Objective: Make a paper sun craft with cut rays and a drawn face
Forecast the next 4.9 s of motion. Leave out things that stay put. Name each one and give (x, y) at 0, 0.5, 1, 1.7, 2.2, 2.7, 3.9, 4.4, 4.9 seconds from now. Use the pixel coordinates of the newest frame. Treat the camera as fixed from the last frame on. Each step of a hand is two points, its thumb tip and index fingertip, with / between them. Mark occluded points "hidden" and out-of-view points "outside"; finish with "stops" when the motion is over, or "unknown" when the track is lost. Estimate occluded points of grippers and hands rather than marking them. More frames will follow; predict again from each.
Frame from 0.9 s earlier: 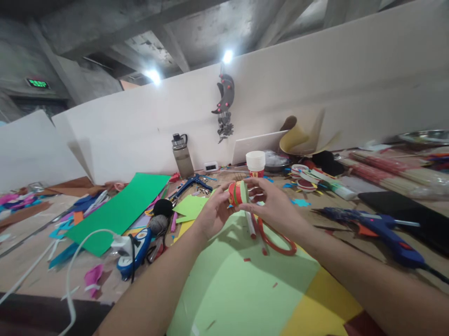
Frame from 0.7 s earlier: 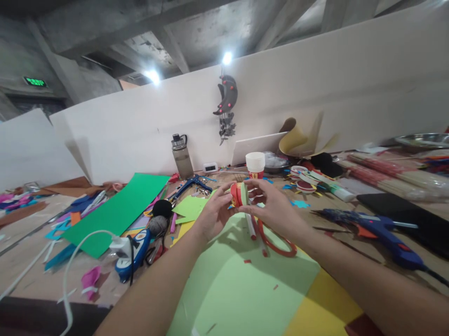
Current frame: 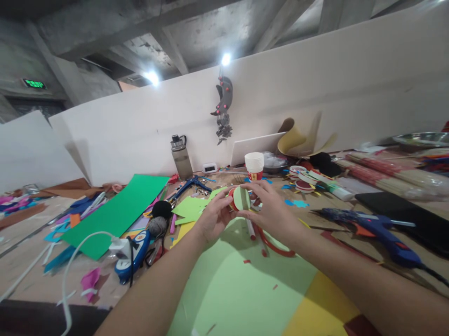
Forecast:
red paper cup ring with pale green inside: (232, 197) (217, 190) (211, 187) (202, 183) (203, 184) (194, 180) (189, 181) (191, 182) (204, 186)
pale green disc with red rim: (241, 199) (237, 212) (239, 242) stops
left hand: (233, 198)/(237, 187) (210, 186)/(213, 184) (203, 184)/(208, 183) (194, 179)/(200, 176) (194, 180)/(201, 177) (185, 178)/(192, 175) (178, 178)/(187, 176) (182, 178)/(190, 177) (194, 180)/(201, 179)
right hand: (238, 210)/(239, 189) (238, 223)/(237, 202) (256, 196)/(255, 199) (267, 205)/(266, 203) (268, 207)/(266, 205) (269, 201)/(268, 196) (217, 201)/(218, 203) (234, 201)/(234, 196) (237, 193)/(234, 195)

